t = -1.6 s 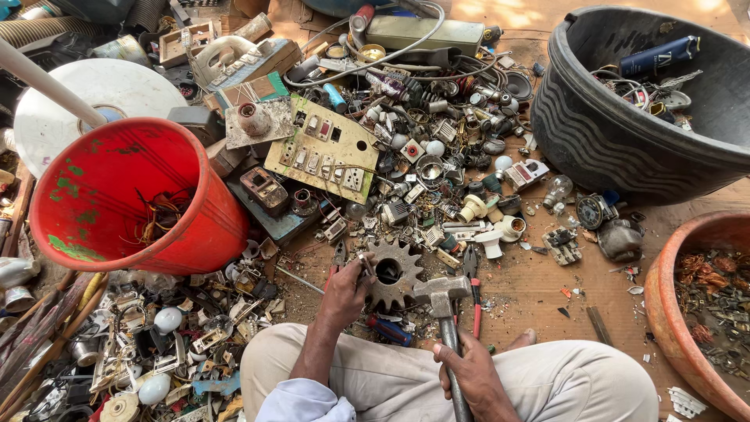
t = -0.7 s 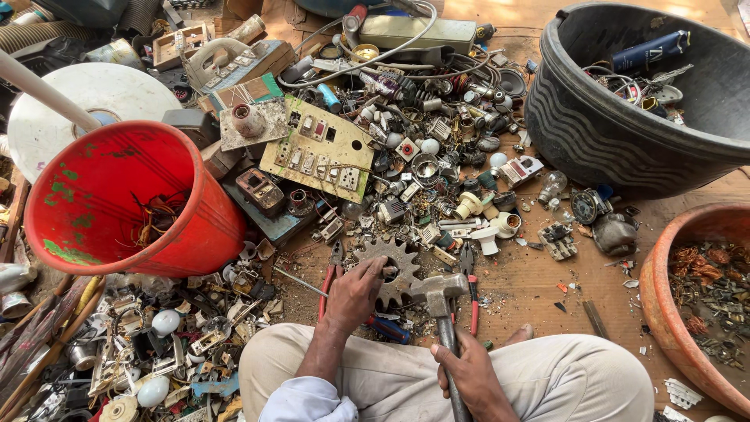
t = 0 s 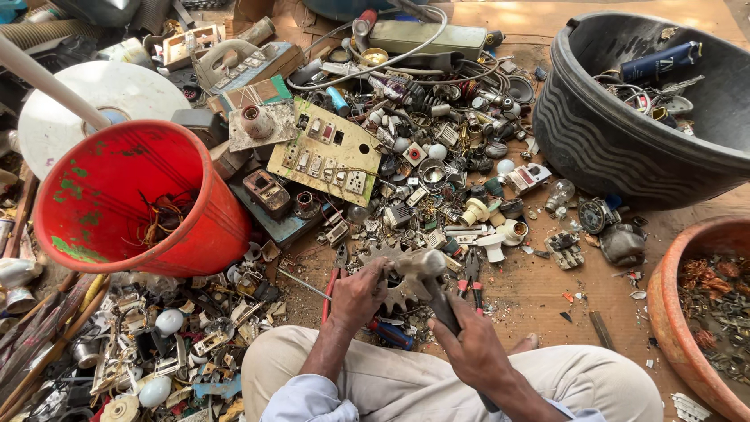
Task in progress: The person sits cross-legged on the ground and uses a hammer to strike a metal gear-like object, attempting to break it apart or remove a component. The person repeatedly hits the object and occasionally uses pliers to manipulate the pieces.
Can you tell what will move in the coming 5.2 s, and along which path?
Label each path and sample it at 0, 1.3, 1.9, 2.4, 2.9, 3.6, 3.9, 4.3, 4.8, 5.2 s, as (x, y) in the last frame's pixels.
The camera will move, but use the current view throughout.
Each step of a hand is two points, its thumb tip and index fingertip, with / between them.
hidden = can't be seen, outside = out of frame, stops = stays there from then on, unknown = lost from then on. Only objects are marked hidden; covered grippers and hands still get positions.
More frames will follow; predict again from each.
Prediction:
steel hammer with metal handle: (443, 307) (455, 306) (448, 308) (442, 309) (442, 309) (428, 281) (444, 272) (456, 288) (463, 336) (459, 336)
short metal chisel: (382, 268) (336, 253) (366, 259) (374, 262) (381, 262) (381, 262) (381, 260) (375, 265) (384, 287) (362, 274)
left hand: (383, 281)/(384, 258) (341, 257)/(349, 255) (382, 266)/(377, 264) (384, 266)/(381, 260) (392, 269)/(388, 264) (392, 272)/(385, 259) (392, 271)/(385, 259) (382, 268)/(380, 254) (387, 311)/(384, 285) (371, 278)/(366, 277)
right hand: (430, 320)/(437, 304) (441, 311)/(446, 316) (434, 314)/(440, 322) (429, 316)/(436, 321) (429, 317)/(435, 320) (423, 299)/(428, 276) (432, 296)/(448, 275) (448, 307)/(452, 288) (455, 330)/(455, 338) (451, 332)/(453, 345)

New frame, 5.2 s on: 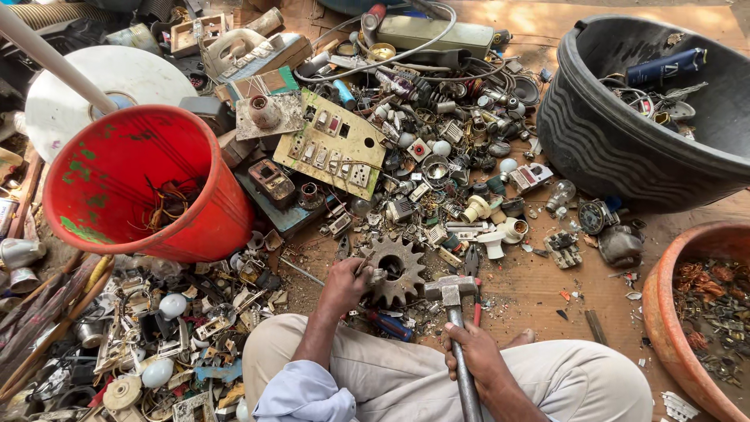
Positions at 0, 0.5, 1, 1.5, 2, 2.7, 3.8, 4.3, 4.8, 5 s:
steel hammer with metal handle: (457, 328) (451, 326) (448, 329) (446, 329) (445, 331) (444, 331) (445, 332) (445, 332) (429, 323) (431, 325)
short metal chisel: (363, 265) (375, 265) (374, 269) (372, 272) (364, 260) (367, 259) (380, 270) (345, 246) (361, 268) (359, 267)
small electrical switch part: (377, 277) (381, 282) (369, 289) (377, 280) (372, 277) (372, 278) (384, 265) (374, 272) (373, 278) (370, 278)
left hand: (372, 269)/(367, 268) (381, 273)/(377, 267) (377, 303)/(371, 290) (373, 293)/(373, 275) (373, 294)/(367, 264) (373, 292)/(364, 265) (385, 280)/(391, 271) (352, 254)/(355, 249) (369, 288)/(367, 267) (369, 291)/(364, 267)
right hand: (449, 324)/(450, 336) (444, 324)/(446, 336) (440, 325)/(442, 334) (439, 326)/(439, 332) (437, 329)/(438, 334) (436, 329)/(436, 334) (435, 328)/(436, 335) (434, 331)/(435, 336) (418, 332)/(422, 321) (420, 333)/(424, 331)

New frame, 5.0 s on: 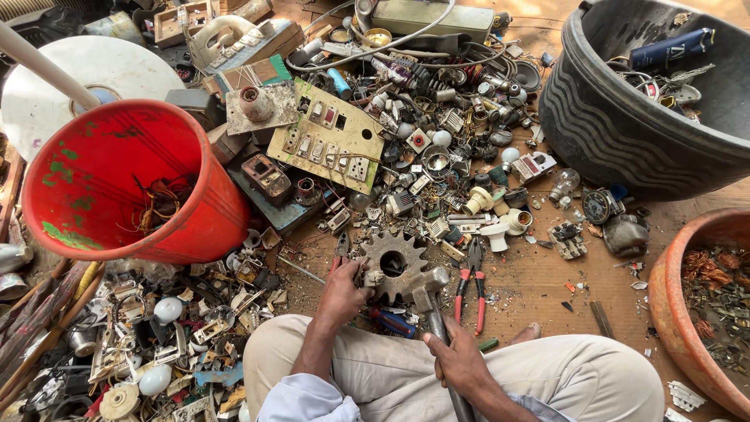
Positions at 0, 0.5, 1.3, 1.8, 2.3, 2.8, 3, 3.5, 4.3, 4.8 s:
steel hammer with metal handle: (436, 325) (437, 325) (439, 324) (441, 324) (460, 308) (454, 293) (456, 294) (452, 300) (450, 310) (422, 331)
short metal chisel: (361, 266) (381, 236) (391, 247) (388, 251) (395, 256) (397, 265) (398, 264) (388, 259) (373, 252) (376, 241)
left hand: (372, 290)/(366, 266) (387, 243)/(395, 232) (399, 254)/(405, 236) (396, 256)/(402, 240) (399, 260)/(403, 240) (396, 268)/(402, 247) (396, 269)/(401, 251) (392, 270)/(399, 253) (384, 251)/(392, 242) (371, 245)/(381, 237)
right hand: (425, 333)/(429, 331) (429, 337)/(434, 340) (429, 335)/(435, 340) (430, 333)/(436, 338) (448, 322)/(446, 308) (446, 312)/(454, 285) (449, 316)/(461, 284) (450, 330)/(465, 291) (439, 320)/(442, 324) (411, 343)/(423, 334)

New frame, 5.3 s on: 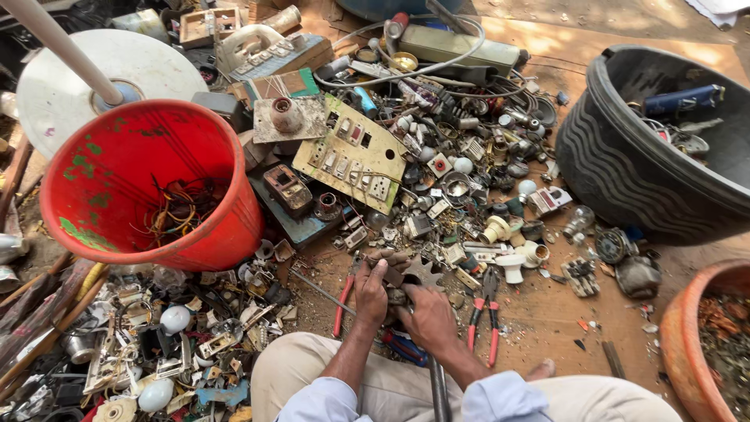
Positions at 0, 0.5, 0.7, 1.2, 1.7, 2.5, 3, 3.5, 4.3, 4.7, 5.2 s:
steel hammer with metal handle: (435, 358) (435, 358) (435, 358) (435, 351) (439, 352) (440, 352) (439, 359) (433, 355) (475, 353) (442, 372) (465, 348)
short metal chisel: (391, 259) (379, 261) (386, 263) (412, 271) (420, 275) (418, 279) (412, 293) (411, 298) hidden hidden (371, 265)
left hand: (381, 261)/(390, 253) (377, 262)/(389, 260) (389, 271)/(395, 258) (415, 278)/(425, 269) (425, 281)/(433, 274) (421, 294)/(426, 277) (413, 297)/(410, 293) (412, 301)/(414, 292) (410, 307)/(417, 302) (404, 334)/(425, 321) (366, 260)/(375, 257)
right hand: (398, 310)/(405, 287) (393, 320)/(399, 298) (389, 319)/(408, 304) (438, 328)/(450, 301) (434, 355)/(445, 324) (433, 352)/(441, 324) (437, 353)/(445, 325) (435, 344)/(424, 351) (479, 377)/(491, 341) (448, 381)/(454, 350) (460, 353)/(459, 359)

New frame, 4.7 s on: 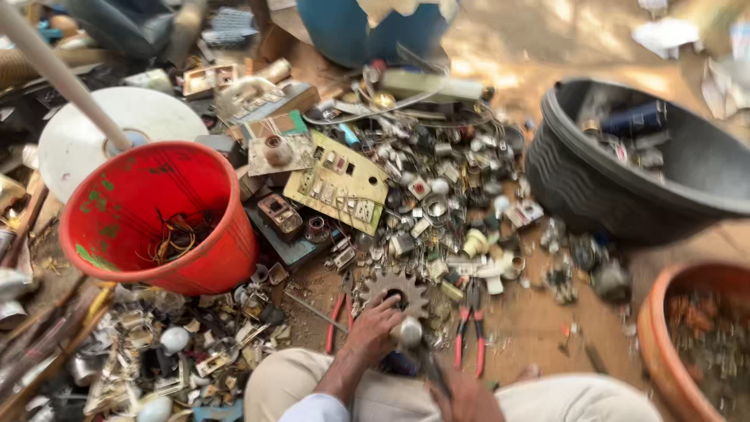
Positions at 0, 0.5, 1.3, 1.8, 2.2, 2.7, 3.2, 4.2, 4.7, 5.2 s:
steel hammer with metal handle: (429, 363) (452, 340) (420, 347) (420, 350) (419, 352) (419, 354) (419, 353) (419, 353) (445, 358) (437, 360)
short metal chisel: hidden (359, 264) (361, 273) (364, 273) (357, 296) (368, 302) stops
left hand: (392, 328)/(411, 314) (353, 259)/(362, 257) (341, 259)/(357, 256) (347, 258)/(361, 256) (364, 302)/(371, 297) (373, 308)/(377, 300) (378, 312)/(381, 301) (374, 316)/(384, 303) (376, 313)/(384, 302) (378, 304)/(384, 300)
right hand: (432, 368)/(437, 339) (444, 342)/(443, 349) (413, 358)/(426, 332) (413, 360)/(424, 329) (411, 360)/(422, 327) (411, 364)/(424, 332) (410, 363)/(426, 330) (412, 361)/(420, 351) (436, 381)/(446, 351) (433, 379)/(443, 338)

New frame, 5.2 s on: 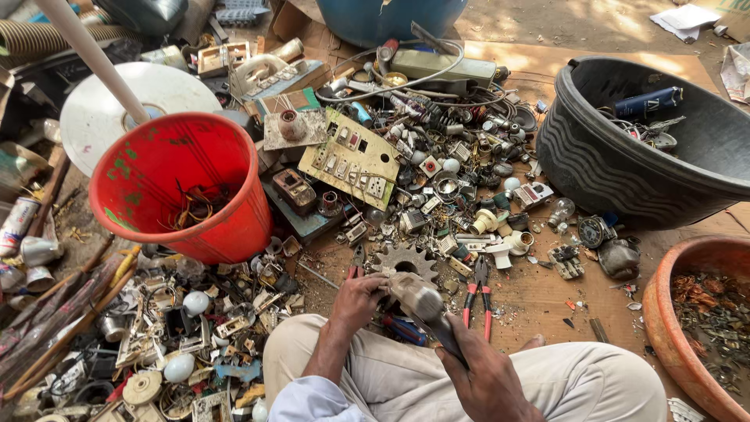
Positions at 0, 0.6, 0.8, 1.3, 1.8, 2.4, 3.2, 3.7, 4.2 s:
steel hammer with metal handle: (445, 334) (438, 312) (444, 310) (457, 335) (442, 338) (432, 342) stops
short metal chisel: (381, 285) (375, 267) (373, 261) (368, 262) (408, 260) (382, 270) (394, 264) (389, 256) (374, 270)
small electrical switch part: (386, 275) (395, 274) (398, 273) (405, 271) (401, 276) (396, 282) (408, 271) (408, 274) (393, 274)
left hand: (387, 288)/(392, 284) (386, 283)/(391, 278) (380, 276)/(383, 277) (378, 268)/(381, 261) (404, 276)/(409, 254) (390, 285)/(384, 264) (400, 275)/(407, 265) (390, 265)/(399, 254) (383, 272)/(382, 272)
right hand: (442, 351)/(451, 312) (434, 331)/(444, 295) (441, 329)/(450, 296) (446, 337)/(451, 340) (435, 354)/(443, 353) (405, 289)/(402, 265) (417, 286)/(417, 267) (411, 289)/(413, 268) (401, 286)/(398, 266)

